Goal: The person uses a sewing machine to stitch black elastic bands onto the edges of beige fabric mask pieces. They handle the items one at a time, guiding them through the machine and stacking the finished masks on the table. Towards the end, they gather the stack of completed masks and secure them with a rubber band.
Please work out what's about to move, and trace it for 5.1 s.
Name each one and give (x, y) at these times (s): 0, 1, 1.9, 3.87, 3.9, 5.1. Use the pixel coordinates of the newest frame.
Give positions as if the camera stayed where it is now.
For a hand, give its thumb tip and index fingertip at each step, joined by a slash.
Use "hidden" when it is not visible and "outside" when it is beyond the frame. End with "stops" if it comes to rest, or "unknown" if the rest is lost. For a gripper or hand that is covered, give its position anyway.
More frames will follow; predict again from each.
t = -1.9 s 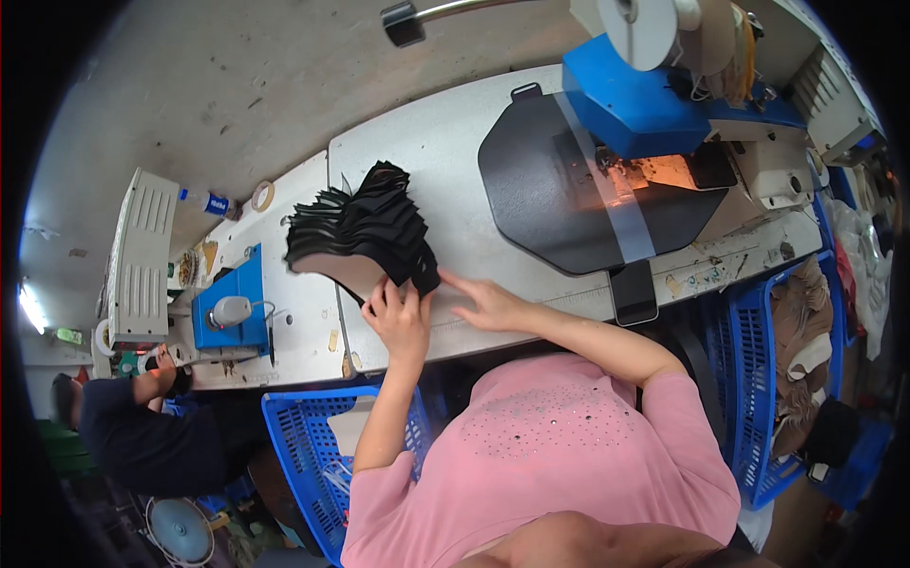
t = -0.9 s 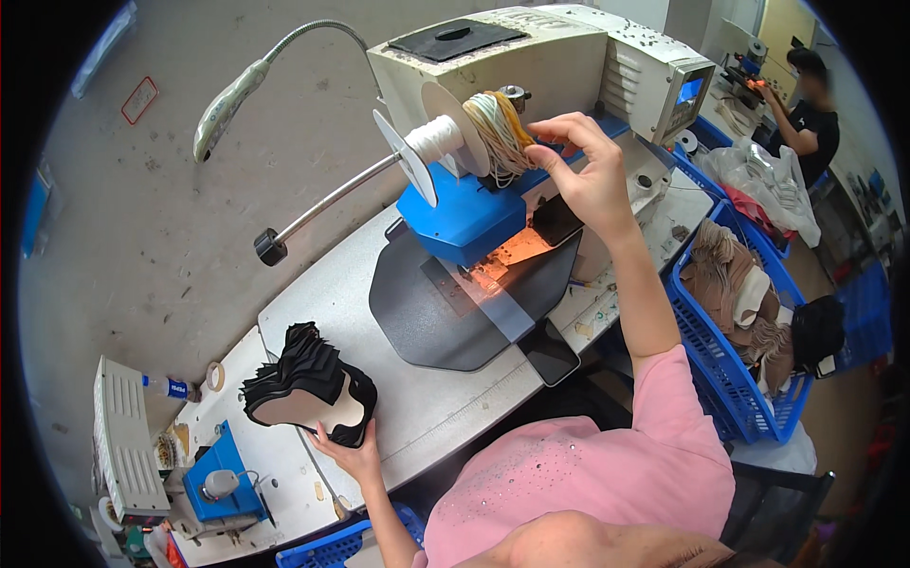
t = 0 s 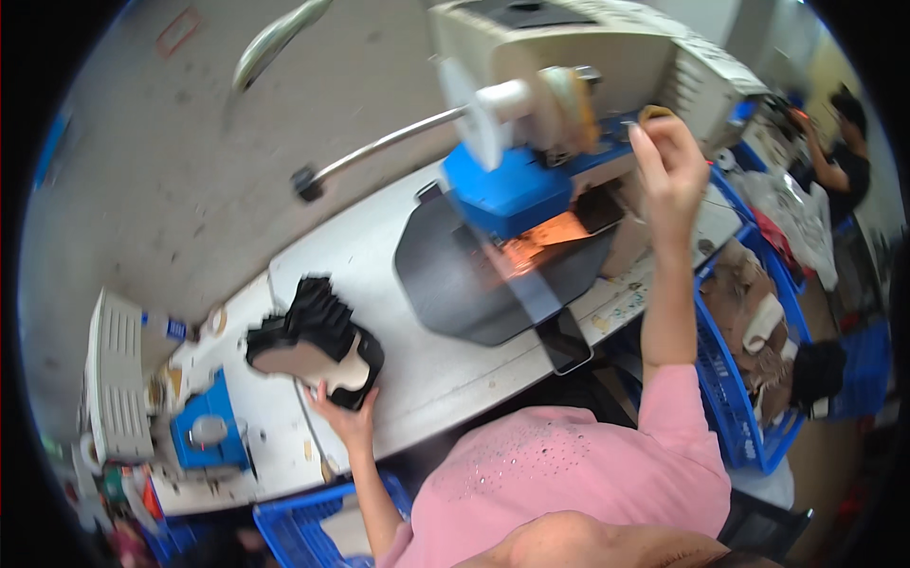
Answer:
stack of black and beige fabric pieces: (313, 345) (304, 342) (304, 342) (380, 392) (379, 393) (383, 399)
yellow rubber band: (654, 114) (326, 373) (298, 327) (396, 398) (395, 399) (406, 421)
left hand: (374, 390)/(319, 379) (285, 417)/(276, 408) (257, 345)/(254, 316) (360, 355)/(368, 356) (361, 357)/(368, 358) (325, 382)/(347, 388)
right hand: (626, 134)/(631, 143) (402, 336)/(356, 296) (357, 280)/(329, 236) (376, 325)/(370, 328) (376, 324)/(370, 328) (420, 367)/(409, 354)

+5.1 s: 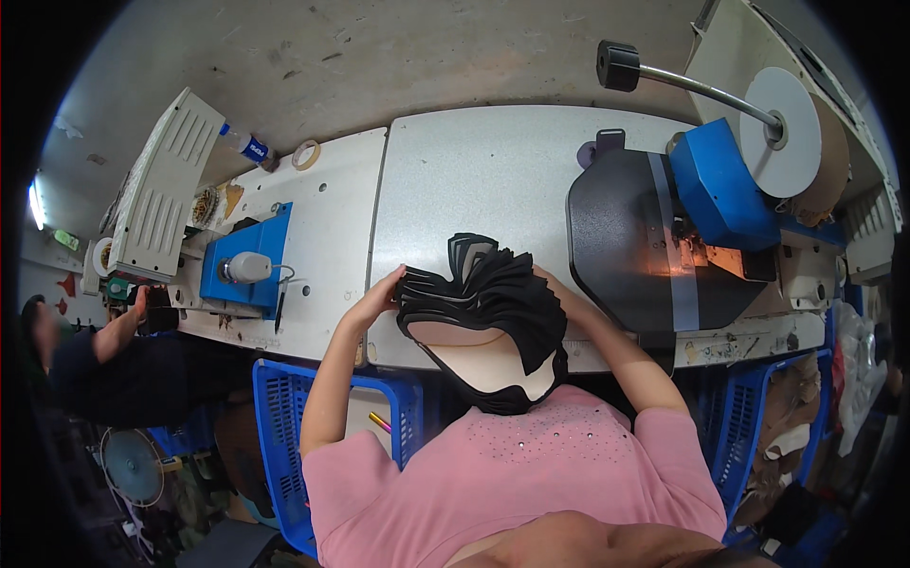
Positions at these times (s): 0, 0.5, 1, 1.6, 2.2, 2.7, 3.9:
yellow rubber band: (466, 342) (465, 347) (479, 375) (468, 374) hidden hidden (464, 326)
left hand: (402, 266)/(419, 280) (390, 283)/(413, 286) (388, 280)/(416, 285) (463, 306)/(476, 295) (450, 280)/(454, 294) (426, 314)/(436, 307) (390, 285)/(412, 265)
right hand: (509, 296)/(503, 277) (508, 314)/(493, 290) (515, 319)/(504, 289) (523, 318)/(513, 295) (523, 314)/(517, 292) (519, 319)/(518, 297) (543, 323)/(532, 296)

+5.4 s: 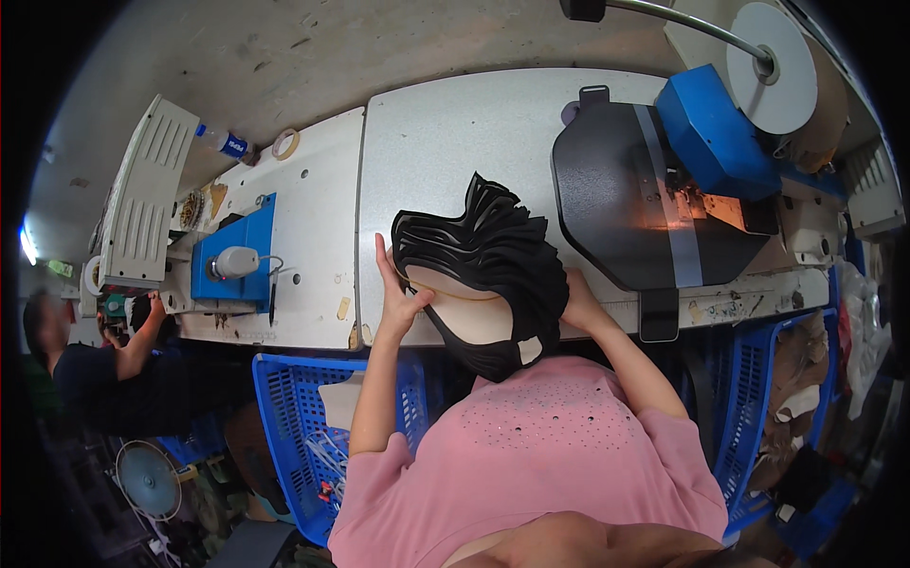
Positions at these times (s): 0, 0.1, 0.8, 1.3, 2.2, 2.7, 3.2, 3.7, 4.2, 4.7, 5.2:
stack of black and beige fabric pieces: (481, 278) (480, 278) (435, 246) (451, 241) (451, 249) (451, 249) (451, 249) (451, 249) (451, 249) (427, 243) (426, 249)
yellow rubber band: (464, 297) (464, 298) (404, 253) (406, 255) (416, 261) (416, 261) (416, 261) (416, 261) (416, 261) (391, 246) (388, 248)
yellow rubber band: hidden hidden hidden (801, 140) (510, 344) (470, 274) (476, 223) (439, 204) (423, 197) (398, 216) (387, 248)
left hand: (434, 292)/(374, 235) (434, 290)/(376, 235) (385, 245)/(362, 211) (428, 274)/(425, 267) (524, 357)/(527, 329) (410, 291)/(398, 303) (412, 280)/(438, 215) (356, 246)/(361, 168) (381, 249)/(373, 194) (371, 244)/(370, 203) (373, 216)/(381, 205)
right hand: (529, 303)/(526, 267) (532, 311)/(529, 273) (520, 354)/(508, 296) (804, 156)/(817, 148) (541, 349)/(543, 345) (550, 292)/(539, 235) (538, 270)/(535, 206) (542, 210)/(520, 155) (495, 175)/(462, 130) (464, 186)/(444, 162) (492, 199)/(470, 185)

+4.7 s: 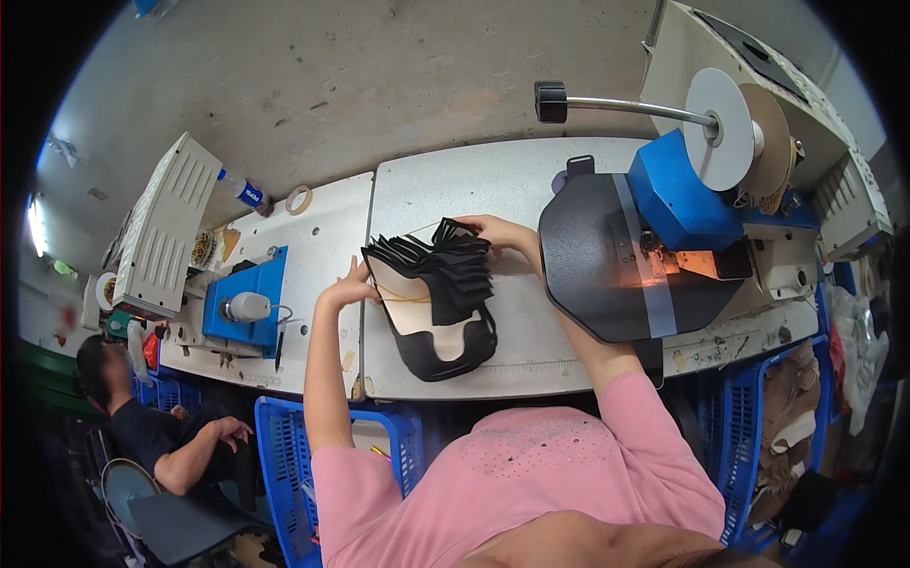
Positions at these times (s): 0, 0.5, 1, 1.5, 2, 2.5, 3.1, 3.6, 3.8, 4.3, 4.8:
stack of black and beige fabric pieces: (434, 295) (432, 301) (452, 319) (460, 323) (484, 344) (498, 348) (505, 345) (511, 345) (511, 342) (475, 316) (476, 311)
yellow rubber band: (401, 295) (398, 296) (418, 317) (425, 327) (453, 344) (473, 339) (482, 340) (478, 340) (478, 337) hidden hidden
yellow rubber band: (409, 270) (396, 299) (417, 322) (431, 332) (466, 350) (470, 351) (476, 348) (465, 358) (463, 358) hidden hidden
left hand: (382, 294)/(384, 255) (386, 268)/(394, 258) (414, 285)/(416, 271) (425, 283)/(424, 266) (453, 293)/(451, 276) (439, 339)/(453, 323) (470, 296)/(481, 289) (443, 340)/(461, 336) (437, 343)/(451, 336) (420, 329)/(417, 314) (435, 347)/(404, 277)
right hand: (472, 245)/(455, 222) (498, 259)/(478, 246) (517, 258)/(508, 261) (519, 246)/(506, 249) (468, 282)/(452, 266) (521, 285)/(513, 267) (528, 284)/(527, 270) (515, 282)/(515, 270) (562, 295)/(567, 278) (523, 309)/(525, 290) (530, 300)/(523, 290)

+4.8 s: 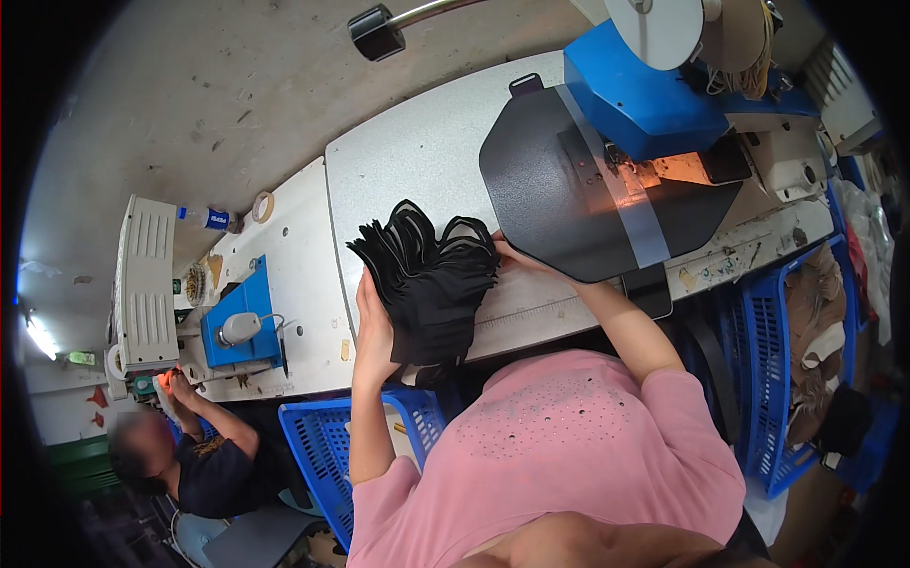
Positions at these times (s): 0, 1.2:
right hand: (507, 245)/(499, 236) (512, 245)/(511, 251)

